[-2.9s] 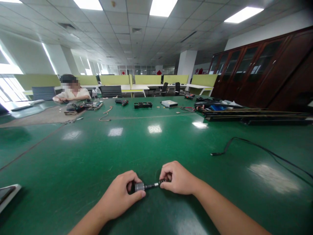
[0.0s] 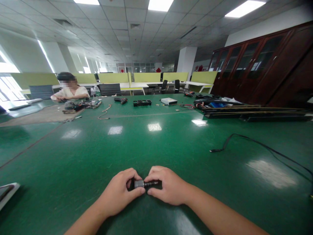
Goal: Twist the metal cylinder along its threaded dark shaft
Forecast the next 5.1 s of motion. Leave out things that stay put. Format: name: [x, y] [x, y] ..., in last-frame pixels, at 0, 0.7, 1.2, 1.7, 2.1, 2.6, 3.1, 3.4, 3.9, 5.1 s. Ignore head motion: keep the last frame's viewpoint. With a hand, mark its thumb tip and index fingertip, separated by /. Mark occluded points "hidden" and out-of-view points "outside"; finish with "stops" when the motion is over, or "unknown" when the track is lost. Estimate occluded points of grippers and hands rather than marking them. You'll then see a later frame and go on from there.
black coil spring with end cap: [153, 184] [154, 184] [153, 184] [154, 185] [160, 182] [163, 179] [154, 184] stops
right hand: [150, 194]/[144, 186] [151, 193]/[147, 187] [151, 192]/[148, 186] [151, 194]/[149, 188] [157, 188]/[156, 185] [160, 187]/[160, 184] [154, 189]/[144, 179] [153, 188]/[148, 184] [153, 190]/[148, 187] [150, 194]/[148, 187]

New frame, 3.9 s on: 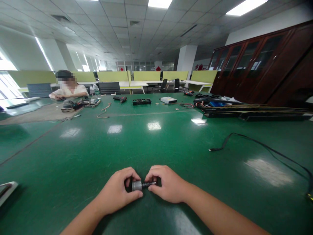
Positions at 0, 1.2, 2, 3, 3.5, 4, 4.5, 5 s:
black coil spring with end cap: [152, 183] [151, 183] [163, 177] [151, 182] stops
left hand: [140, 194]/[139, 186] [140, 193]/[138, 187] [139, 193]/[137, 186] [141, 185]/[140, 185] [140, 194]/[140, 186] stops
right hand: [151, 189]/[147, 186] [149, 193]/[146, 186] [161, 182]/[161, 180] [151, 189]/[145, 184] [151, 189]/[145, 184] [150, 191]/[145, 185] stops

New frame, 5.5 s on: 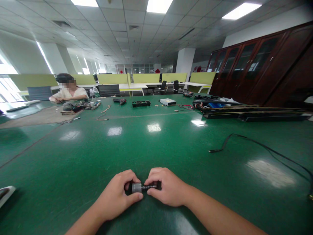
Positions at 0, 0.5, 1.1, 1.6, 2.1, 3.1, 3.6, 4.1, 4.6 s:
black coil spring with end cap: [152, 187] [158, 185] [161, 183] [151, 185] stops
right hand: [149, 193]/[145, 189] [156, 191]/[154, 189] [157, 189]/[156, 188] [151, 191]/[145, 186] [151, 192]/[146, 189] [151, 192]/[146, 188] [151, 192]/[145, 187] [149, 195]/[144, 188] [149, 194]/[146, 189]

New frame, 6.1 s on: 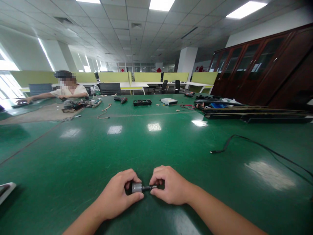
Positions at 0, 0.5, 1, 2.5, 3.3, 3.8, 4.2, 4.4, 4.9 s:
left hand: [143, 195]/[140, 188] [143, 187]/[142, 187] [141, 196]/[140, 188] [143, 196]/[139, 188] [140, 196]/[135, 191] [141, 198]/[137, 189] [142, 193]/[139, 188] stops
right hand: [152, 194]/[151, 191] [151, 192]/[147, 187] [151, 193]/[147, 189] [151, 193]/[150, 189] [160, 188]/[158, 187] [152, 192]/[144, 183] [151, 191]/[145, 186] [151, 190]/[144, 187] [150, 196]/[144, 188]

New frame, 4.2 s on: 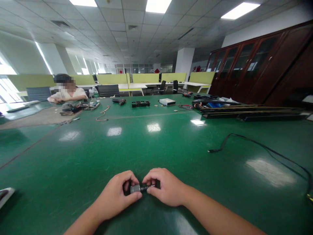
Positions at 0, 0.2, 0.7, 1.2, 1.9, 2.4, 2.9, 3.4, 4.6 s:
black coil spring with end cap: [150, 187] [150, 186] [151, 186] [151, 187] [153, 186] [163, 177] [152, 185] stops
left hand: [141, 194]/[138, 189] [140, 196]/[138, 189] [140, 196]/[138, 189] [141, 195]/[139, 188] [141, 195]/[139, 188] [142, 194]/[137, 189] [141, 195]/[138, 189] [141, 186]/[140, 188] [140, 195]/[139, 188]
right hand: [150, 192]/[144, 187] [149, 191]/[143, 188] [149, 196]/[143, 189] [147, 196]/[146, 189] [151, 194]/[151, 190] [161, 184]/[160, 183] [153, 191]/[145, 181] [151, 190]/[145, 186] [147, 195]/[143, 188]

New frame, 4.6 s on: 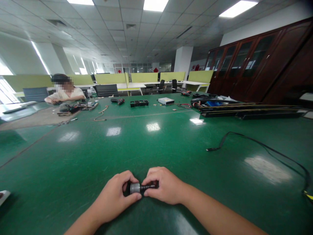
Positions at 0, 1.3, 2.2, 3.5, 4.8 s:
black coil spring with end cap: [150, 186] [160, 180] [149, 186] stops
right hand: [145, 196]/[141, 188] [158, 188]/[157, 185] [149, 192]/[144, 186] [145, 193]/[142, 189] [146, 196]/[144, 190]

